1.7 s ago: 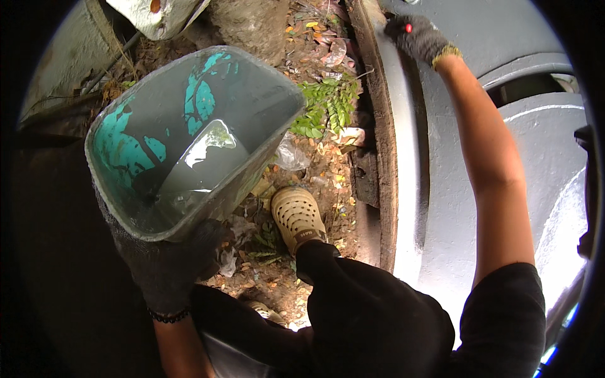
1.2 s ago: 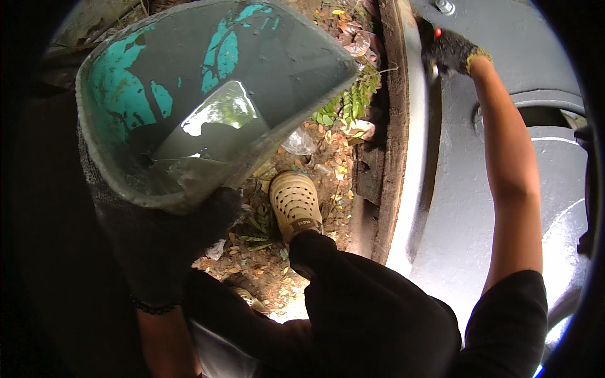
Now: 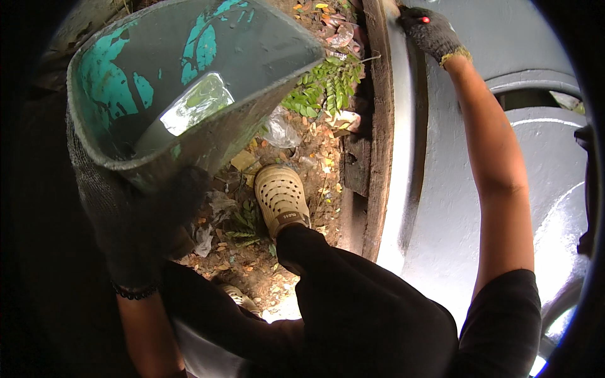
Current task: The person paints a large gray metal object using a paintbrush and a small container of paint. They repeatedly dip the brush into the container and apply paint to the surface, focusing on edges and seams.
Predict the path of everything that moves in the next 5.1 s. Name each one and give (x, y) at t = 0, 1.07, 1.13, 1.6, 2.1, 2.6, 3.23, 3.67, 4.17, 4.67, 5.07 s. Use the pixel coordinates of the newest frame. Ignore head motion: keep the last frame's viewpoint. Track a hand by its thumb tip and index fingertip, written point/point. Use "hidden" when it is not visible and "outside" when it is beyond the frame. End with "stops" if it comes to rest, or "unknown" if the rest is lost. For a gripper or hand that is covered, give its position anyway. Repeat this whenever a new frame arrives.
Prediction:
gray and teal plastic paint container: (184, 94) (170, 170) (169, 173) (148, 152) (136, 137) (135, 144) (185, 149) (232, 190) (197, 172) (196, 167) (161, 137)
paintbrush with red-tipped wooden handle: (412, 19) (419, 40) (419, 58) (415, 53) (411, 19) (410, 19) (405, 85) (325, 175) (285, 181) (279, 133) (343, 113)
left hand: (177, 184)/(136, 135) (180, 239)/(81, 174) (177, 241)/(82, 178) (143, 229)/(93, 185) (122, 216)/(79, 183) (132, 218)/(70, 178) (210, 223)/(73, 126) (234, 246)/(144, 132) (215, 237)/(116, 134) (213, 237)/(102, 131) (188, 218)/(67, 126)
right hand: (405, 22)/(408, 24) (416, 47)/(419, 49) (413, 46)/(414, 49) (412, 47)/(417, 49) (409, 9)/(402, 9) (411, 17)/(406, 13) (433, 100)/(411, 77) (347, 200)/(319, 156) (302, 200)/(271, 172) (306, 146)/(291, 122) (401, 109)/(367, 91)

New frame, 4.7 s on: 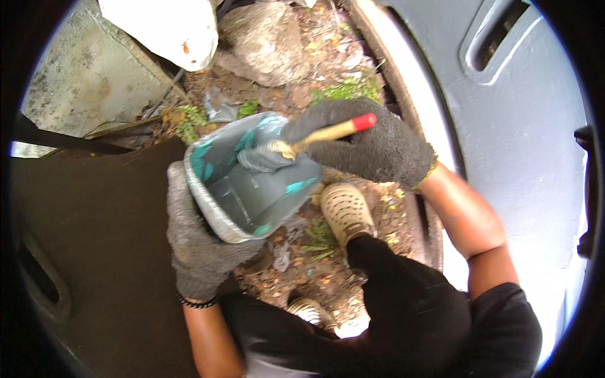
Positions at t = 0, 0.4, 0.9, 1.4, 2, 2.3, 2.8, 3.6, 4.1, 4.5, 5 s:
gray and teal plastic paint container: (249, 180) (223, 165) (220, 164) (210, 160) (213, 164) (222, 170) (224, 168) (227, 170) (226, 170) (228, 171) (229, 175)
paintbrush with red-tipped wooden handle: (296, 146) (341, 119) (350, 100) (381, 80) (404, 36) (403, 25) (396, 31) (396, 27) (395, 26) (388, 24) (398, 6)
left hand: (266, 229)/(184, 165) (248, 216)/(159, 164) (247, 216)/(155, 163) (236, 213)/(151, 168) (234, 209)/(159, 170) (232, 208)/(170, 168) (242, 212)/(164, 170) (230, 202)/(172, 164) (241, 216)/(168, 171) (231, 208)/(168, 168) (234, 219)/(164, 181)
right hand: (317, 150)/(303, 137) (380, 97)/(355, 96) (377, 83)/(356, 75) (403, 83)/(388, 69) (407, 36)/(405, 34) (393, 19)/(403, 21) (392, 30)/(393, 24) (391, 26)/(393, 21) (386, 26)/(387, 21) (381, 23)/(386, 19) (387, 5)/(393, 1)

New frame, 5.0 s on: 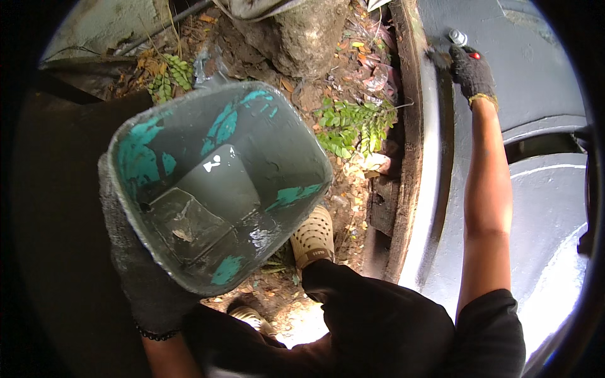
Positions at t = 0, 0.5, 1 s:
left hand: (214, 245)/(121, 169) (231, 242)/(118, 136) (231, 255)/(117, 152)

